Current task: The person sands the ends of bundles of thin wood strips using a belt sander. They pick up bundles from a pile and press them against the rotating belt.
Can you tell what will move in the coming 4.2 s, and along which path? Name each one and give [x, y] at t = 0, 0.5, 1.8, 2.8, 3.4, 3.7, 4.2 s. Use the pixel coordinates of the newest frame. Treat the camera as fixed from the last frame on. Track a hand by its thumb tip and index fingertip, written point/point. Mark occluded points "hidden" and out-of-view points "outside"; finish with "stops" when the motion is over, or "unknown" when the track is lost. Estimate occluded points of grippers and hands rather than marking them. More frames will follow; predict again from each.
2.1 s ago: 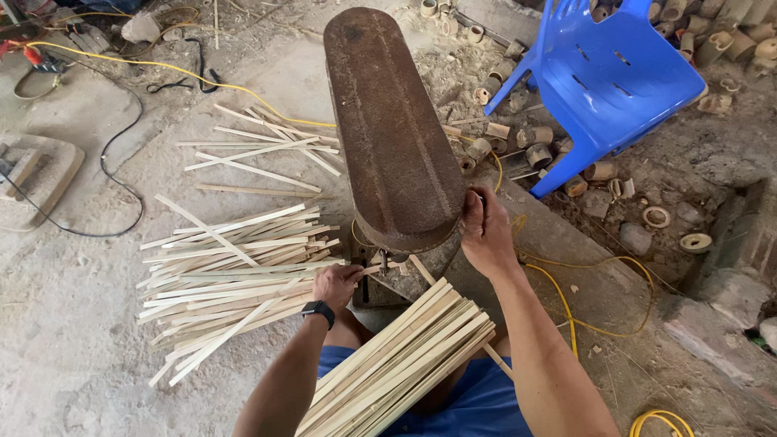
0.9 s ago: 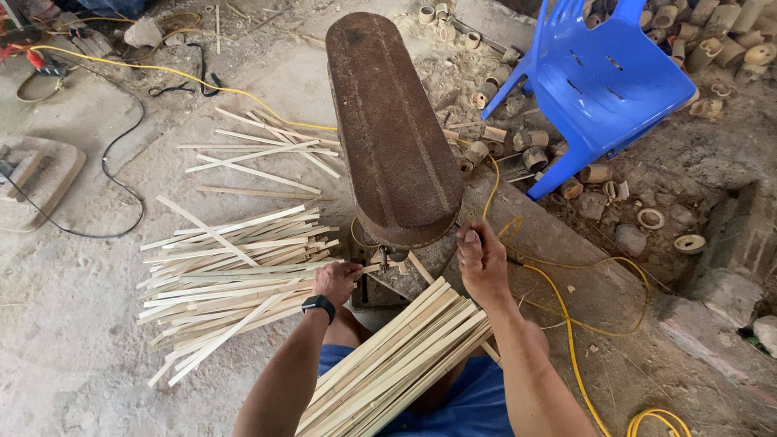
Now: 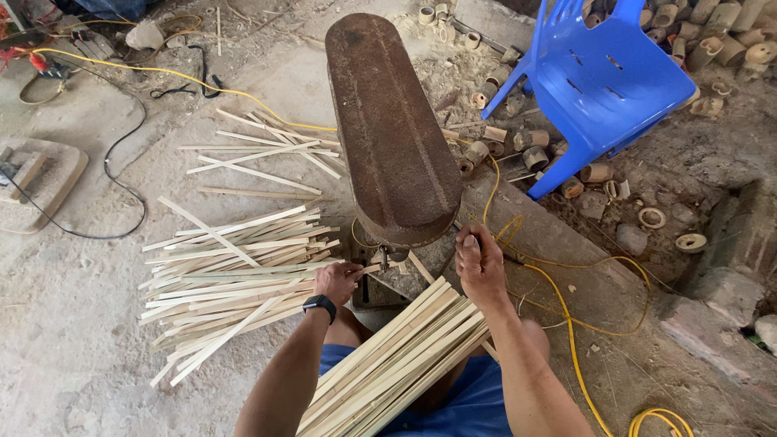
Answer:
drill press feed lever with black knob: [472, 240] [473, 243] [470, 187] [476, 192] [475, 194] [474, 195] [477, 220]
thin bamboo strip: hidden hidden hidden [348, 337] [292, 304] [294, 291] [289, 282]
left hand: [360, 272]/[361, 268] [362, 272]/[362, 268] [335, 270]/[339, 268] [398, 300]/[400, 295] [360, 280]/[359, 276] [364, 272]/[361, 268] [364, 271]/[362, 268]
right hand: [469, 241]/[456, 242] [468, 240]/[456, 244] [464, 183]/[455, 183] [469, 188]/[460, 189] [467, 191]/[459, 191] [466, 193]/[458, 192] [470, 217]/[460, 221]

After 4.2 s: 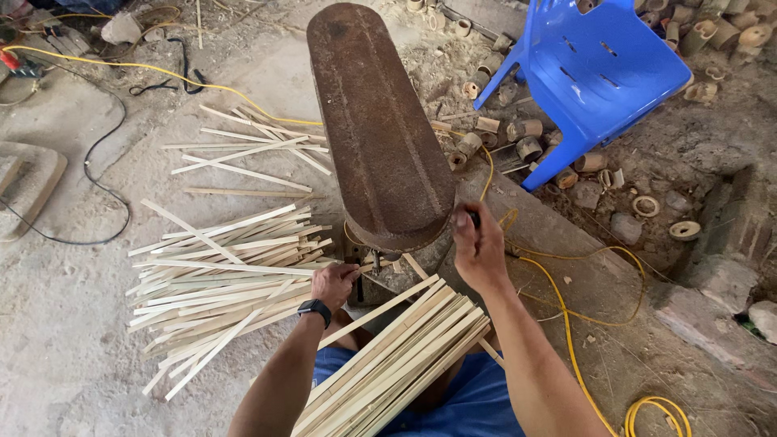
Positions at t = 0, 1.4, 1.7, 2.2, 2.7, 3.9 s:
drill press feed lever with black knob: [470, 218] [468, 237] [467, 238] [466, 243] [462, 247] [460, 172]
thin bamboo strip: [352, 327] [352, 327] [352, 327] [352, 327] [352, 327] [307, 325]
left hand: [358, 271]/[356, 268] [360, 270]/[357, 267] [360, 270]/[357, 267] [360, 269]/[357, 268] [361, 271]/[357, 268] [373, 293]/[380, 288]
right hand: [463, 216]/[453, 220] [462, 239]/[450, 236] [461, 243]/[449, 238] [460, 246]/[447, 240] [455, 251]/[446, 247] [452, 169]/[443, 166]

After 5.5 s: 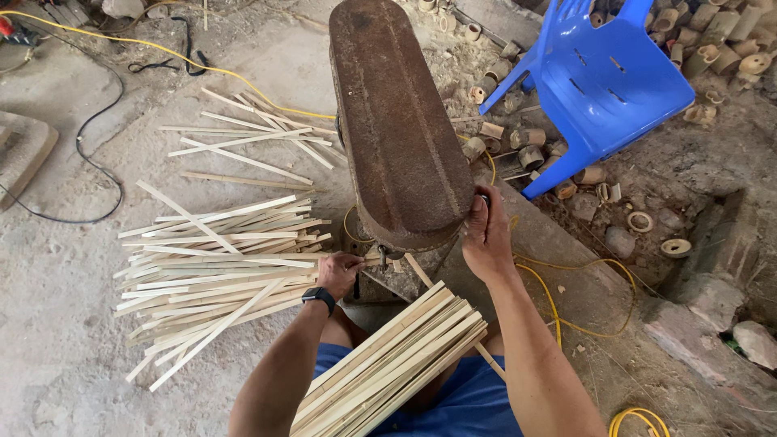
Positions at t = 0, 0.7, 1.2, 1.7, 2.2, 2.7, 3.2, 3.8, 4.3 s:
drill press feed lever with black knob: [482, 202] [479, 232] [479, 236] [477, 240] [475, 243] [474, 248] [482, 213] [480, 176] [482, 180]
left hand: [363, 265]/[361, 263] [364, 263]/[363, 261] [364, 263]/[362, 261] [363, 264]/[362, 261] [364, 264]/[362, 261] [364, 264]/[363, 261] [364, 265]/[363, 262] [364, 282]/[371, 282] [371, 286]/[381, 281]
right hand: [476, 199]/[465, 191] [474, 233]/[463, 226] [474, 239]/[461, 231] [475, 243]/[461, 236] [473, 244]/[459, 240] [471, 246]/[459, 244] [482, 213]/[463, 212] [478, 174]/[469, 170] [477, 178]/[467, 173]

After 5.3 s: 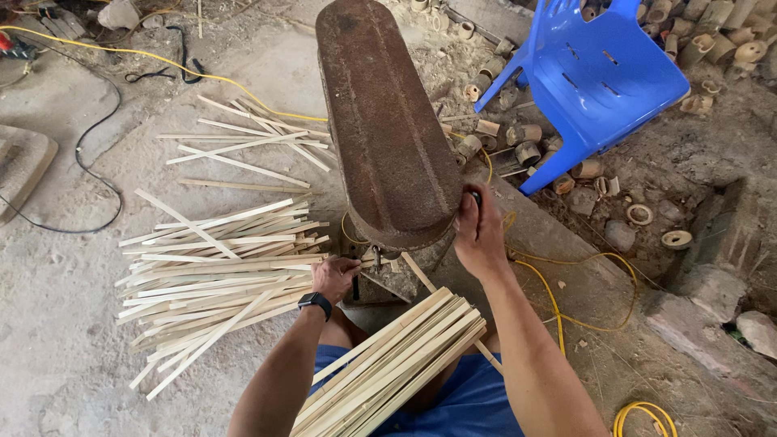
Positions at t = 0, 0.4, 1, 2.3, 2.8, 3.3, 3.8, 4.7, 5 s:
drill press feed lever with black knob: [474, 200] [473, 235] [471, 242] [474, 233] [468, 174] [471, 176] [470, 175] [476, 205] [474, 234]
thin bamboo strip: [279, 267] [280, 267] [281, 267] [281, 270] [249, 269] hidden hidden hidden hidden
thin bamboo strip: [364, 345] [364, 345] [364, 345] [364, 345] [364, 345] [352, 344] [282, 306] [283, 288] [283, 287]
left hand: [359, 269]/[358, 265] [359, 270]/[359, 266] [359, 269]/[359, 267] [360, 271]/[361, 268] [322, 262]/[322, 257] [402, 308]/[402, 309] [356, 279]/[354, 275] [359, 266]/[359, 263] [360, 267]/[359, 266]
right hand: [467, 197]/[457, 203] [468, 241]/[455, 233] [467, 243]/[455, 237] [468, 232]/[457, 229] [465, 170]/[455, 165] [468, 173]/[459, 164] [466, 174]/[459, 165] [467, 209]/[460, 200] [467, 240]/[453, 229]

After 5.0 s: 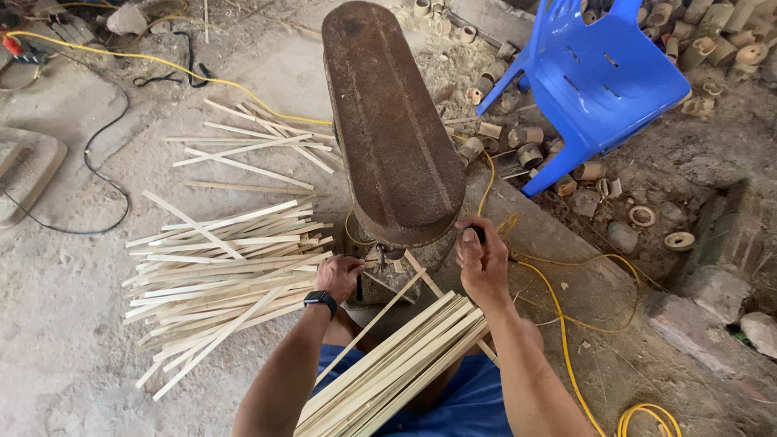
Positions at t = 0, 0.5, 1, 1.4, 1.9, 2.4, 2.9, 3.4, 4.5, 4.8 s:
drill press feed lever with black knob: [475, 233] [473, 238] [471, 240] [471, 242] [470, 244] [468, 246] [476, 199] [470, 183] [471, 186] [473, 199]
thin bamboo strip: [362, 334] [362, 334] [362, 334] [362, 334] [362, 334] [362, 334] [362, 334] [362, 334] [288, 285] [287, 284]
left hand: [362, 267]/[361, 266] [362, 266]/[362, 264] [362, 265]/[362, 264] [362, 266]/[362, 264] [362, 266]/[362, 262] [363, 266]/[362, 263] [364, 269]/[365, 265] [371, 294]/[380, 285] [363, 266]/[361, 265] [363, 265]/[362, 262]
right hand: [468, 239]/[454, 228] [467, 239]/[454, 231] [468, 243]/[454, 232] [467, 246]/[453, 233] [466, 246]/[454, 237] [466, 250]/[452, 240] [470, 201]/[456, 194] [464, 179]/[459, 173] [463, 183]/[455, 179] [468, 198]/[461, 195]

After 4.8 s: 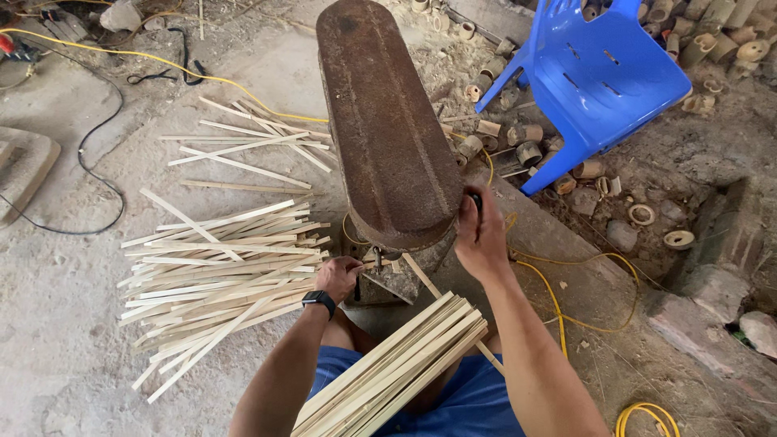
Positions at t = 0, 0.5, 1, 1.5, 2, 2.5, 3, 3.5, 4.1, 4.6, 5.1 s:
drill press feed lever with black knob: [472, 202] [469, 235] [469, 241] [469, 244] [467, 247] [473, 232] [470, 185] [473, 189] [473, 190] [472, 194] [475, 197]
thin bamboo strip: [284, 288] [283, 289] [283, 288] [283, 287] [284, 287] [284, 288] [258, 285] hidden hidden hidden hidden
thin bamboo strip: hidden hidden hidden hidden hidden hidden hidden [373, 363] [315, 326] [284, 306] [281, 292]
left hand: [362, 267]/[361, 264] [361, 268]/[360, 265] [362, 267]/[361, 265] [362, 267]/[361, 266] [362, 268]/[360, 266] [364, 267]/[360, 266] [329, 269]/[334, 266] [414, 332]/[414, 331] [387, 304]/[388, 293] [355, 277]/[352, 271] [357, 270]/[355, 265]
right hand: [468, 200]/[460, 197] [464, 235]/[453, 232] [463, 242]/[453, 237] [462, 244]/[451, 241] [462, 250]/[449, 245] [465, 231]/[456, 234] [465, 181]/[457, 178] [467, 185]/[459, 183] [465, 189]/[458, 187] stops

